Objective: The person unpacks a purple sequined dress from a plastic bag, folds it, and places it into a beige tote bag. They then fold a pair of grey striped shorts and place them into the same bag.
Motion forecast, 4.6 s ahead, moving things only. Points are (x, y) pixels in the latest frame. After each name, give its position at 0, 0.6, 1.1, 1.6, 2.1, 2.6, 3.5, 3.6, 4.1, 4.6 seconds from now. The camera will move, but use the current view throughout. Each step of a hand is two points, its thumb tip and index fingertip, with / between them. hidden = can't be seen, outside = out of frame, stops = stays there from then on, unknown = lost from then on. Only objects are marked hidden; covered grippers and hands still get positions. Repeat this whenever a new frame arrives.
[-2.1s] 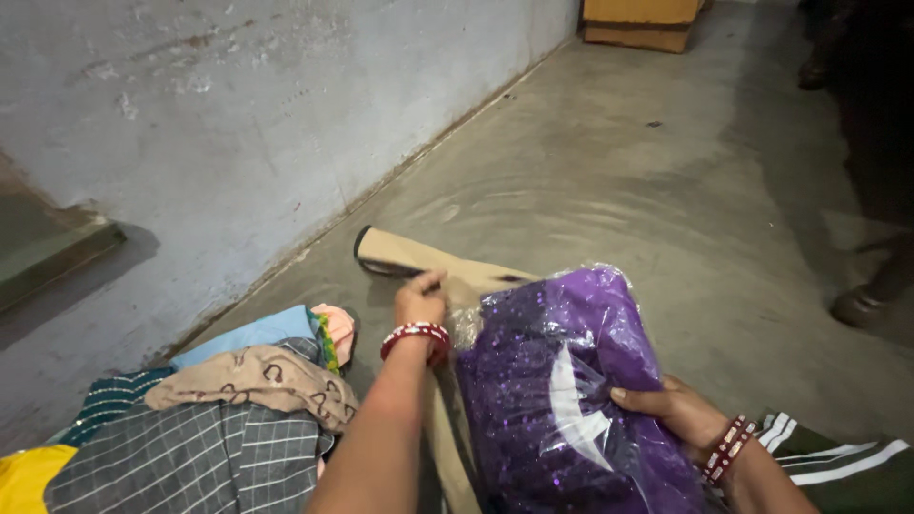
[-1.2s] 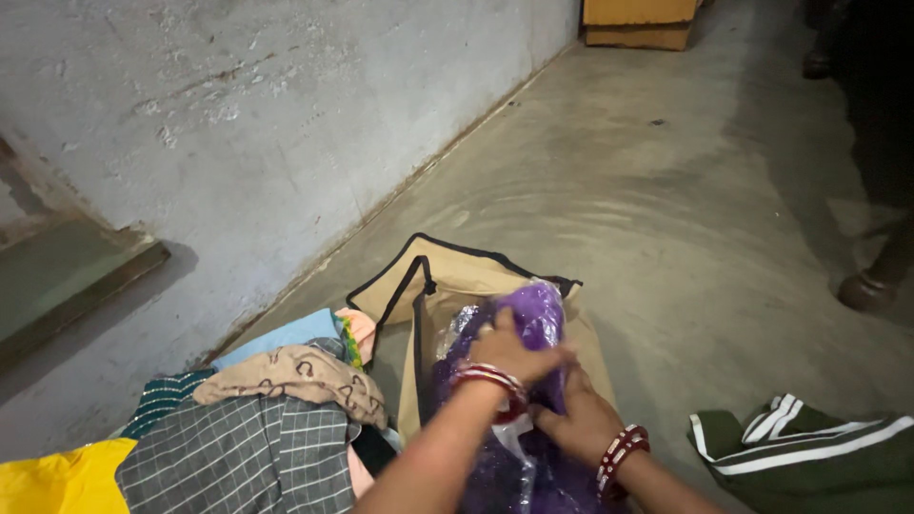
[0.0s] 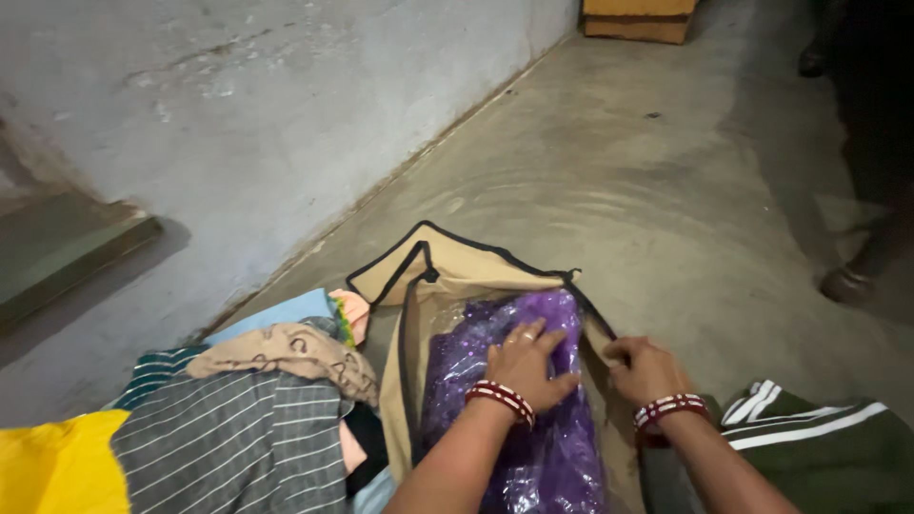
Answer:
purple sequined dress in clear plastic: (514, 407) (512, 404) (517, 381) (510, 367) (531, 339) (525, 364) (527, 378) (537, 377) (527, 381) (525, 368)
beige tote bag with black trim: (507, 378) (504, 404) (497, 400) (492, 402) (505, 375) (524, 372) (531, 357) (536, 356) (525, 344) (509, 341)
left hand: (576, 382)/(560, 330) (455, 455)/(451, 438) outside/(498, 486) outside/(503, 503) outside/(519, 488) (425, 359)/(422, 341) (485, 300)/(481, 297) (488, 298)/(482, 295) (471, 265)/(479, 240) (475, 290)/(478, 247)
right hand: (615, 364)/(609, 346) (500, 477)/(479, 402) (506, 474)/(477, 389) (518, 405)/(481, 359) (524, 404)/(505, 328) (608, 363)/(601, 338) (541, 307)/(586, 303) (547, 306)/(597, 306) (545, 337)/(543, 342) (552, 292)/(572, 291)

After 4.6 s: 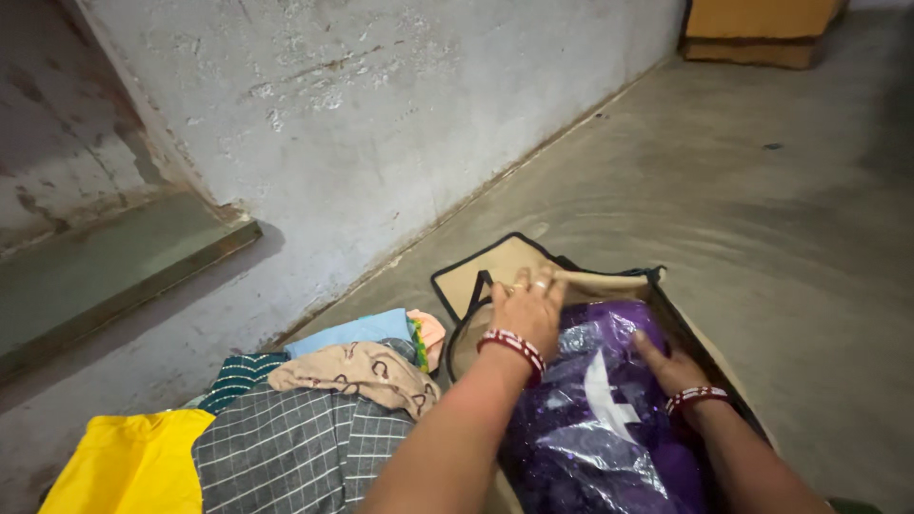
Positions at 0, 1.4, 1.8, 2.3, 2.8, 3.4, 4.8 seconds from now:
purple sequined dress in clear plastic: (600, 414) (585, 408) (584, 412) (583, 413) (592, 400) (585, 432) (598, 468)
beige tote bag with black trim: (593, 385) (580, 382) (584, 409) (594, 409) (599, 403) (577, 416) (585, 385)
left hand: (558, 324)/(563, 278) (593, 432)/(560, 355) outside/(578, 498) outside outside outside/(544, 483) (534, 276)/(539, 259)
right hand: (637, 333)/(656, 334) (587, 407)/(594, 364) outside/(559, 444) (602, 474)/(554, 420) (612, 458)/(575, 395) (617, 456)/(577, 430) (597, 486)/(563, 385)

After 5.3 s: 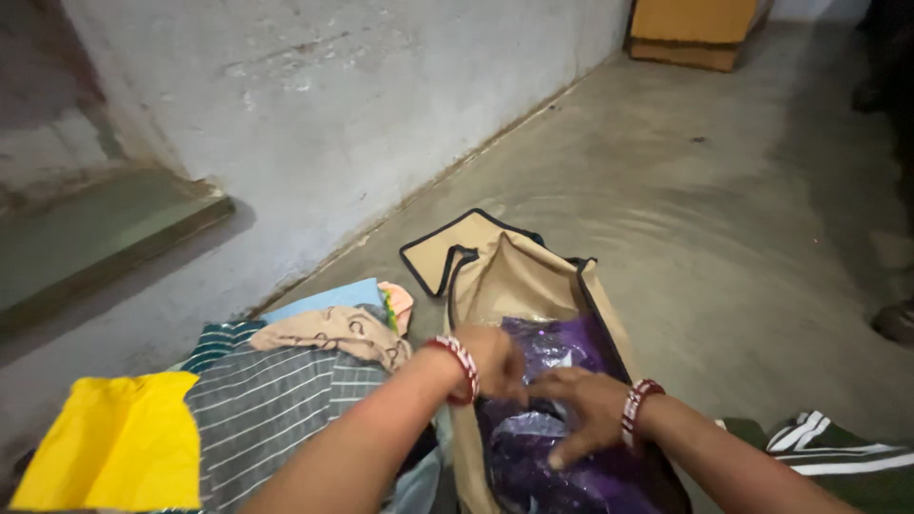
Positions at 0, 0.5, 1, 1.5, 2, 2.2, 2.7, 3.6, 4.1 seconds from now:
beige tote bag with black trim: (546, 378) (550, 400) (541, 404) (556, 396) (564, 398) (567, 395) (570, 400) (544, 401) (544, 401)
left hand: (520, 400)/(515, 381) (491, 498)/(498, 474) (480, 475)/(472, 453) (524, 473)/(512, 451) (530, 475)/(525, 433) (533, 482)/(527, 434) (531, 479)/(530, 438) (528, 506)/(526, 423) outside/(528, 422)
right hand: (558, 466)/(522, 386) outside/(517, 420) (589, 492)/(572, 470) (695, 395)/(682, 371) (685, 387)/(676, 338) (682, 393)/(679, 345) (717, 359)/(714, 377) outside/(566, 398) outside/(579, 396)

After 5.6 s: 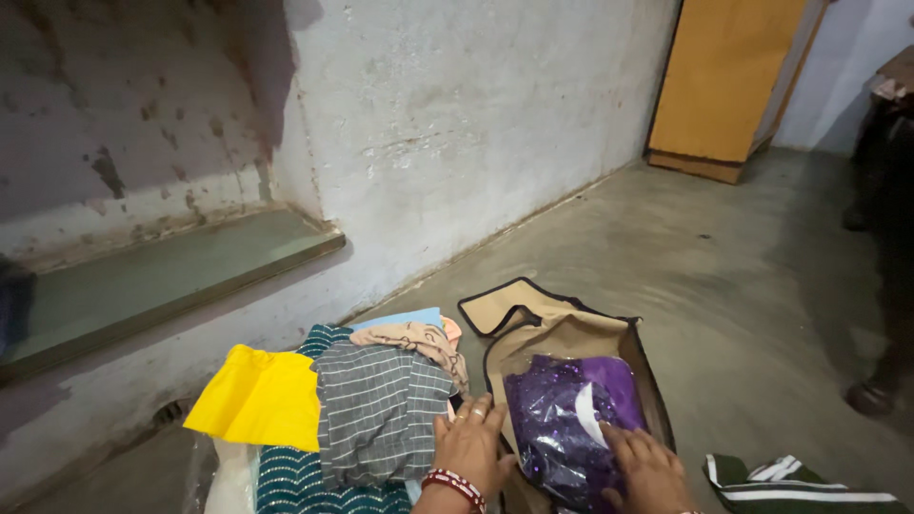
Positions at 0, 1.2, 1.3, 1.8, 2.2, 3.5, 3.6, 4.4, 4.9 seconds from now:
grey striped shorts: (383, 411) (376, 408) (375, 406) (403, 395) (424, 382) (520, 351) (515, 339) (538, 311) (461, 341)
left hand: (510, 464)/(502, 405) (339, 410)/(311, 400) (338, 388)/(314, 378) (371, 257)/(363, 268) (404, 250)/(389, 246) (458, 190)/(463, 180) (425, 176)/(438, 166) (442, 122)/(425, 120) (436, 122)/(437, 124)
right hand: (609, 498)/(605, 420) (513, 442)/(506, 386) (511, 437)/(508, 387) (472, 421)/(472, 374) (483, 353)/(484, 312) (630, 249)/(620, 230) (649, 213)/(647, 203) (698, 199)/(681, 167) (604, 351)/(517, 282)

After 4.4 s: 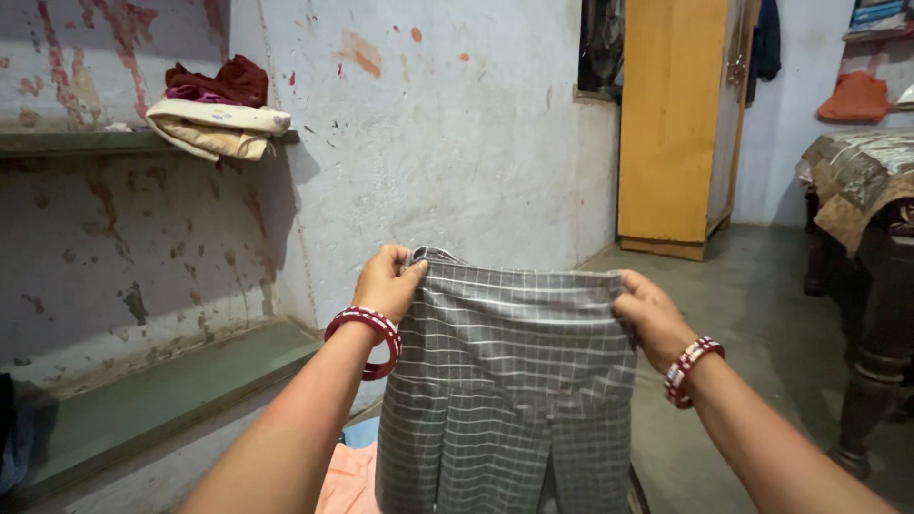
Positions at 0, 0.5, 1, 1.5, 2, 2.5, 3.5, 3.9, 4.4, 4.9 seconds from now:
grey striped shorts: (507, 400) (446, 430) (464, 428) (488, 426) (493, 398) (483, 393) (510, 398) (490, 382) (488, 381) (482, 377)
left hand: (422, 266)/(411, 264) (419, 264)/(420, 263) (430, 286)/(413, 295) (412, 317)/(414, 303) (404, 263)/(412, 269) (394, 247)/(405, 241) (480, 366)/(483, 342) (426, 267)/(414, 243) (405, 238)/(396, 239) (384, 255)/(386, 249)
right hand: (609, 307)/(596, 283) (546, 428)/(481, 381) (557, 393)/(575, 368) (599, 322)/(607, 309) (599, 285)/(588, 262) (579, 292)/(570, 281) (526, 260)/(540, 248) (584, 258)/(593, 256) (586, 252)/(591, 251) (574, 265)/(572, 263)

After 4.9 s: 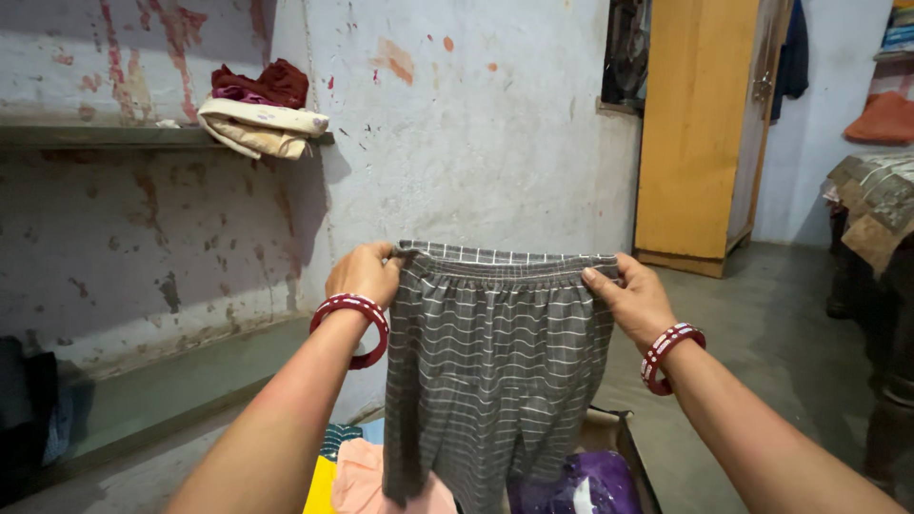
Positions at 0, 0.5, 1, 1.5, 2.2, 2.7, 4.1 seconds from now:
grey striped shorts: (493, 383) (538, 389) (626, 405) (562, 373) (521, 396) (712, 358) (810, 511)
left hand: (400, 259)/(401, 254) (451, 250)/(458, 247) (535, 256)/(540, 253) (452, 236)/(455, 230) (447, 260)/(451, 255) (619, 251)/(623, 247) outside
right hand: (586, 273)/(584, 272) (653, 277)/(650, 277) (741, 301)/(744, 304) (657, 279)/(651, 280) (638, 294)/(638, 300) (877, 284)/(868, 287) outside

